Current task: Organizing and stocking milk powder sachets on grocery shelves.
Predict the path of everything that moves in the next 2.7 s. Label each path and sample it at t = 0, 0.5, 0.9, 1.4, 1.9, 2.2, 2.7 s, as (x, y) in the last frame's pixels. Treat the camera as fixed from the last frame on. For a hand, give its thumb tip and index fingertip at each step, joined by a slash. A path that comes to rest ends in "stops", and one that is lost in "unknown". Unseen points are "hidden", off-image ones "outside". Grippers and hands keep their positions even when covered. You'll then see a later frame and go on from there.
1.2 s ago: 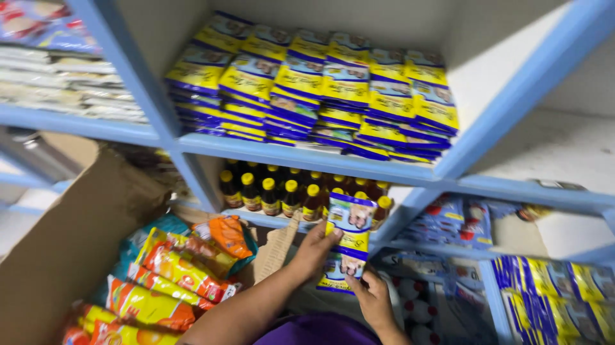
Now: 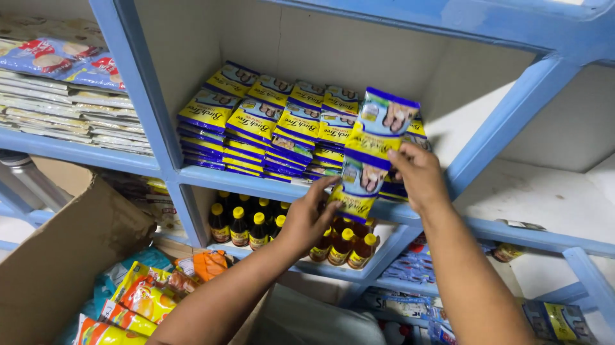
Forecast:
yellow and blue Birch Tree twin sachet strip: (372, 155) (384, 106) (380, 117) (374, 122) (371, 117) (375, 123) (375, 123)
left hand: (340, 205)/(335, 179) (369, 152)/(371, 134) (369, 149)/(370, 135) (366, 162)/(368, 146) (343, 213)/(347, 205) (332, 248)/(338, 242) (334, 312)/(340, 308)
right hand: (391, 154)/(387, 155) (400, 93)/(399, 91) (396, 104)/(397, 101) (372, 118)/(372, 116) (359, 124)/(364, 116) (367, 147)/(370, 131) (524, 342)/(532, 341)

